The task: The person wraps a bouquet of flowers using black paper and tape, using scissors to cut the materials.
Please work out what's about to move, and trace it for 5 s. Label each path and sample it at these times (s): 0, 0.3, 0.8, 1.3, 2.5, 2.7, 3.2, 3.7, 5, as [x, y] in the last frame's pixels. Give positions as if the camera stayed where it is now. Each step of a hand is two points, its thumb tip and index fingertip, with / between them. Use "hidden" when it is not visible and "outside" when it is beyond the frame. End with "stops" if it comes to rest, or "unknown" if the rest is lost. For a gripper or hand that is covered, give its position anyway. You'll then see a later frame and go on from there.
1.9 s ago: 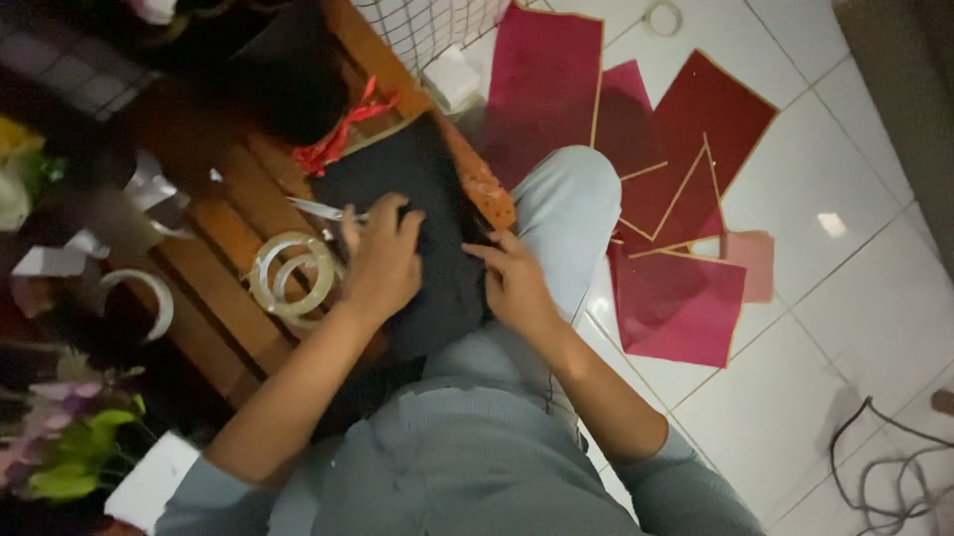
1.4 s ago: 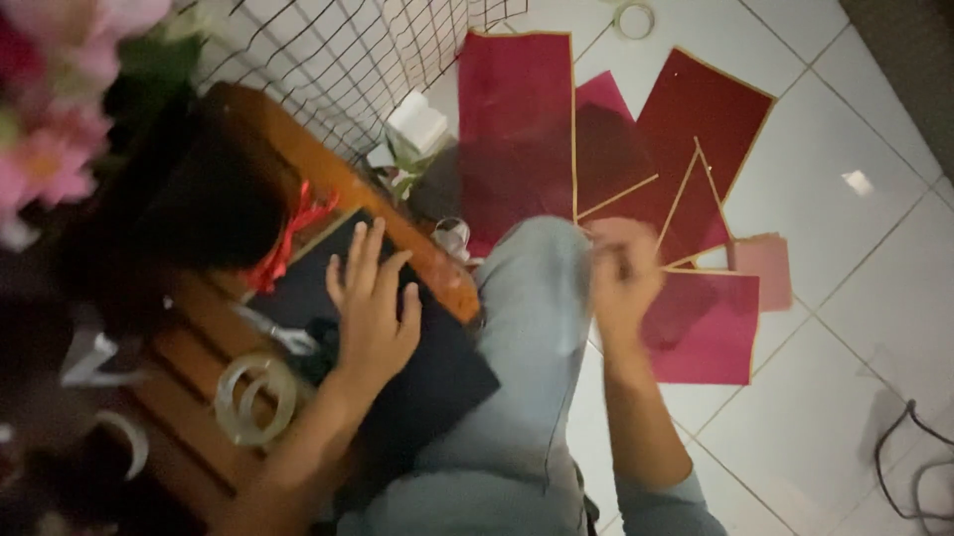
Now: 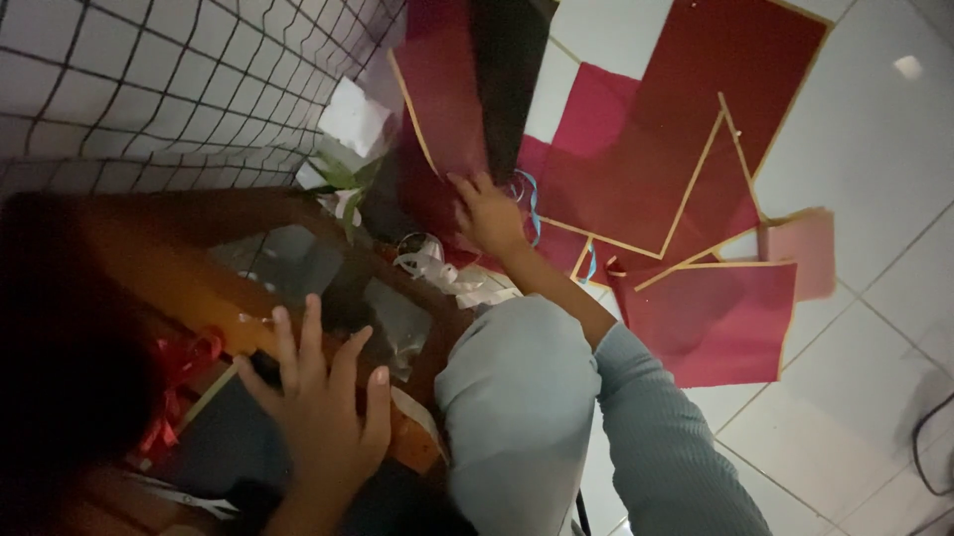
small black wrapping sheet with gold edge: [510, 82] [550, 41] outside hidden outside outside outside outside outside
yellowish clear tape roll: outside outside outside outside outside outside outside [249, 449] [287, 418]
crimson wrapping sheet with gold edge: [443, 101] [478, 73] [525, 86] stops
left hand: [376, 369]/[367, 334] [362, 445]/[354, 389] outside unknown
right hand: [457, 205]/[451, 176] [521, 151]/[526, 127] [679, 131]/[698, 118] unknown

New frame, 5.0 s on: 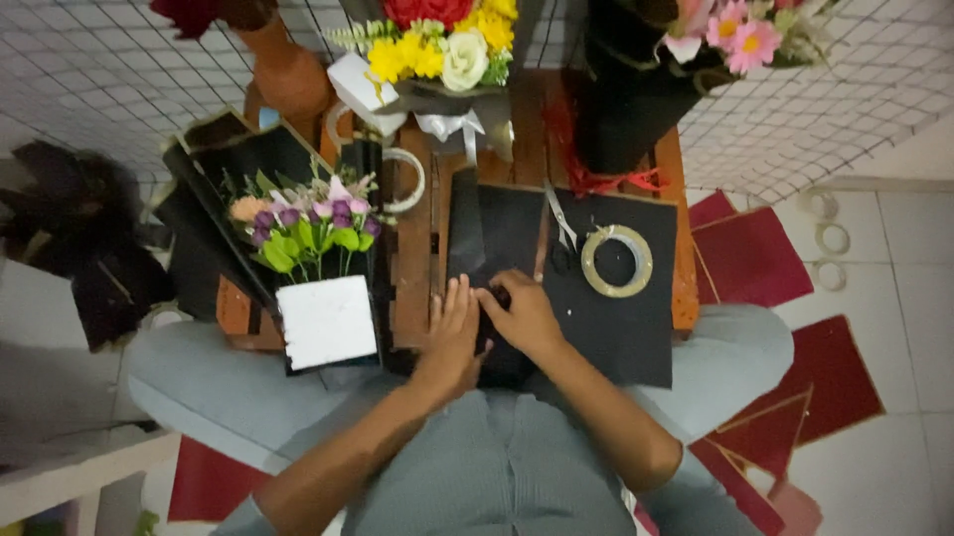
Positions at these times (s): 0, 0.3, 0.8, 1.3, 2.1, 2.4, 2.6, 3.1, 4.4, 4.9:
small black wrapping sheet with gold edge: [495, 261] [491, 250] [518, 252] [491, 270] [475, 278] stops
yellowish clear tape roll: [617, 261] [617, 261] [617, 261] [617, 261] [617, 261] [617, 261] [617, 261] [617, 261] [537, 299] [519, 313]
left hand: [488, 336]/[474, 291] [522, 340]/[492, 281] [489, 311]/[481, 267] [464, 317]/[479, 301] [481, 314]/[470, 266] [484, 321]/[476, 275] [483, 323]/[476, 278] [479, 325]/[488, 304] [473, 322]/[487, 311] [480, 312]/[489, 292]
right hand: [475, 292]/[487, 288] [499, 286]/[503, 282] [499, 289]/[502, 255] [492, 294]/[485, 285] [497, 297]/[487, 280] [498, 291]/[488, 278] [499, 291]/[489, 280] [501, 290]/[491, 279] [549, 339]/[536, 336] [530, 347]/[519, 337]

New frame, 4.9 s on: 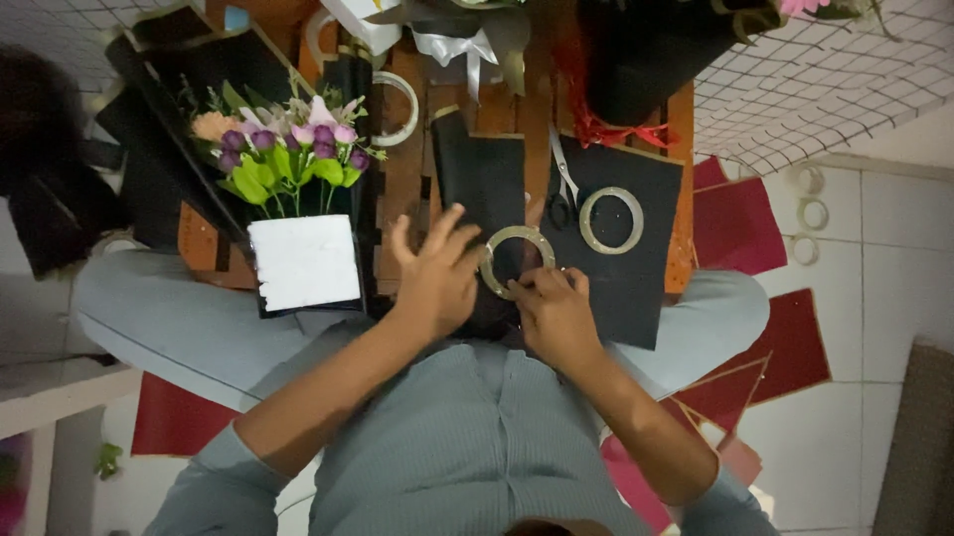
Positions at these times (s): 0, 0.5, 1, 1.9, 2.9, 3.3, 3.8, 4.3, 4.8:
clear tape roll with white core: [611, 222] [611, 222] [608, 221] [492, 257] [502, 256] [488, 274] [483, 276] [477, 288] [497, 285]
left hand: [473, 261]/[484, 240] [491, 270]/[490, 232] [476, 264]/[486, 232] [497, 254]/[495, 209] [495, 270]/[485, 273] [443, 254]/[455, 273] [431, 246]/[443, 271] [427, 247]/[449, 279] [519, 324]/[484, 312]
right hand: [521, 300]/[510, 290] [515, 303]/[508, 286] [585, 247]/[609, 228] [521, 288]/[512, 277] [502, 272]/[500, 269] [519, 285]/[510, 288] [519, 293]/[506, 288] [519, 312]/[501, 302] [514, 318]/[498, 308]

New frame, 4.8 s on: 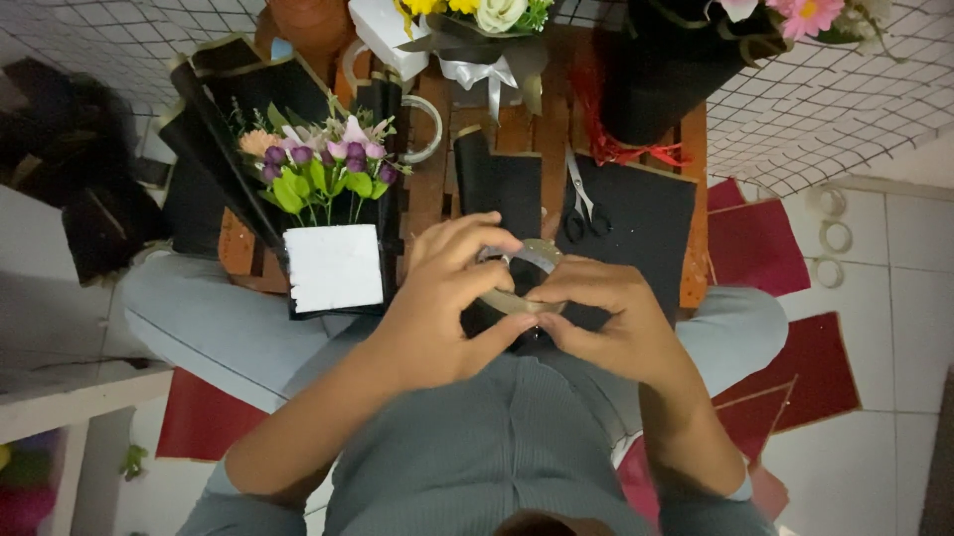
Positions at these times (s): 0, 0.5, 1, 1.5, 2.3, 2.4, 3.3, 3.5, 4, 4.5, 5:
clear tape roll with white core: [517, 281] [521, 284] [522, 281] [523, 284] [526, 284] [526, 284] [520, 281] [523, 278] [524, 257] [499, 256] [503, 280]
left hand: [538, 318]/[505, 308] [510, 316]/[503, 324] [491, 301]/[500, 321] [516, 317]/[509, 323] [513, 300]/[507, 324] [517, 304]/[512, 326] [500, 298]/[499, 322] [524, 313]/[512, 311] [515, 292]/[534, 280] [523, 296]/[521, 273] [513, 302]/[511, 252]
right hand: [533, 314]/[518, 304] [525, 316]/[514, 307] [533, 314]/[526, 316] [534, 314]/[527, 315] [529, 311]/[521, 313] [525, 315]/[523, 311] [526, 311]/[519, 310] [529, 306]/[521, 302] [548, 258]/[537, 234] [535, 266]/[533, 266] [531, 282]/[537, 291]

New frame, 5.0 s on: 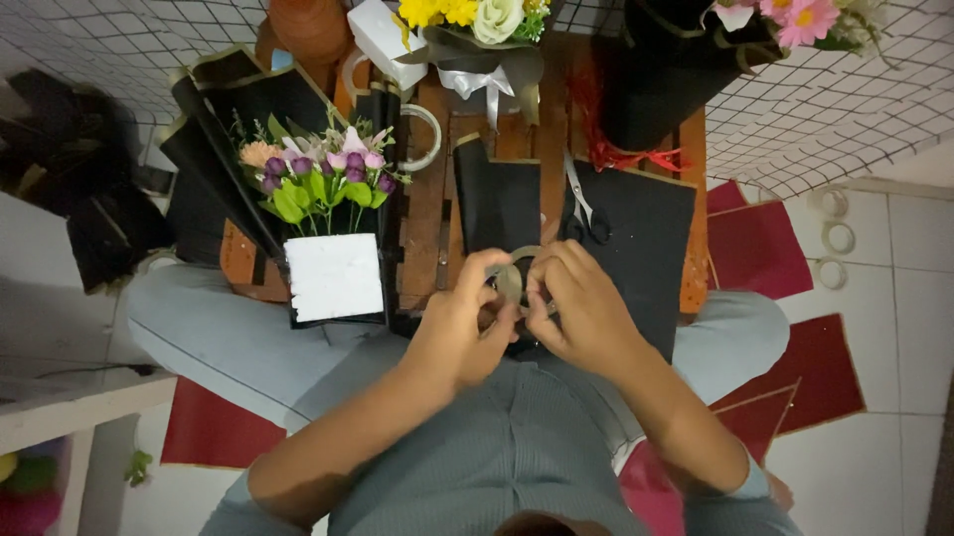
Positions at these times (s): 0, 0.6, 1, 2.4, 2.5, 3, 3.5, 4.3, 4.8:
clear tape roll with white core: [504, 290] [517, 283] [504, 320] [495, 356] [495, 354] [500, 357] [494, 357] [498, 359] [501, 357]
black-handled scissors: [581, 210] [581, 210] [581, 210] [584, 213] [589, 207] [696, 240] [651, 283] [578, 341] [577, 334]
left hand: [514, 313]/[512, 263] [511, 297]/[520, 293] [506, 280]/[517, 274] [516, 351]/[511, 278] [517, 360]/[513, 278] [525, 367]/[520, 284] [518, 364]/[513, 281] [518, 365]/[520, 282] [523, 370]/[524, 282]
right hand: [531, 292]/[537, 301] [524, 278]/[513, 236] [505, 286]/[492, 287] [585, 234]/[596, 212] [601, 239]/[607, 209] [680, 255]/[714, 218] [642, 318]/[642, 254] [610, 378]/[584, 338] [617, 357]/[586, 333]

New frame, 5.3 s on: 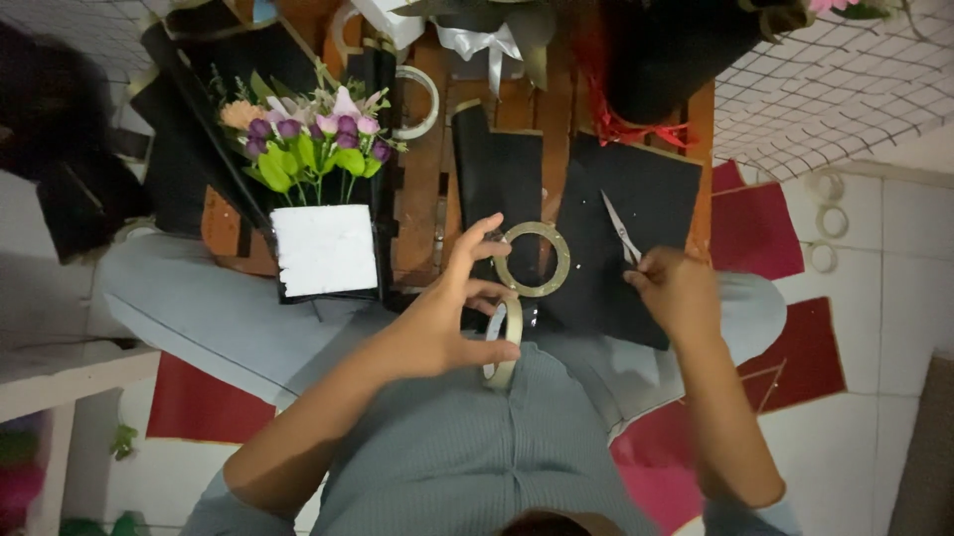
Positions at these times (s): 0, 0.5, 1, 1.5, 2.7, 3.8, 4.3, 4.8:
clear tape roll with white core: [504, 341] [511, 306] [644, 186] [631, 204] stops
black-handled scissors: [630, 253] [620, 236] stops
left hand: [526, 357]/[499, 221] [527, 322]/[463, 194] [497, 309]/[429, 190] [435, 297]/[381, 196] [357, 330]/[293, 257] [483, 236]/[450, 169] [468, 250]/[485, 220] [480, 255]/[491, 220]
right hand: [629, 279]/[640, 271] [497, 359]/[494, 330] [618, 211]/[626, 199] [411, 224]/[417, 200] [336, 294]/[347, 241] [531, 212]/[526, 218] [504, 207]/[514, 205] [498, 202]/[519, 207]

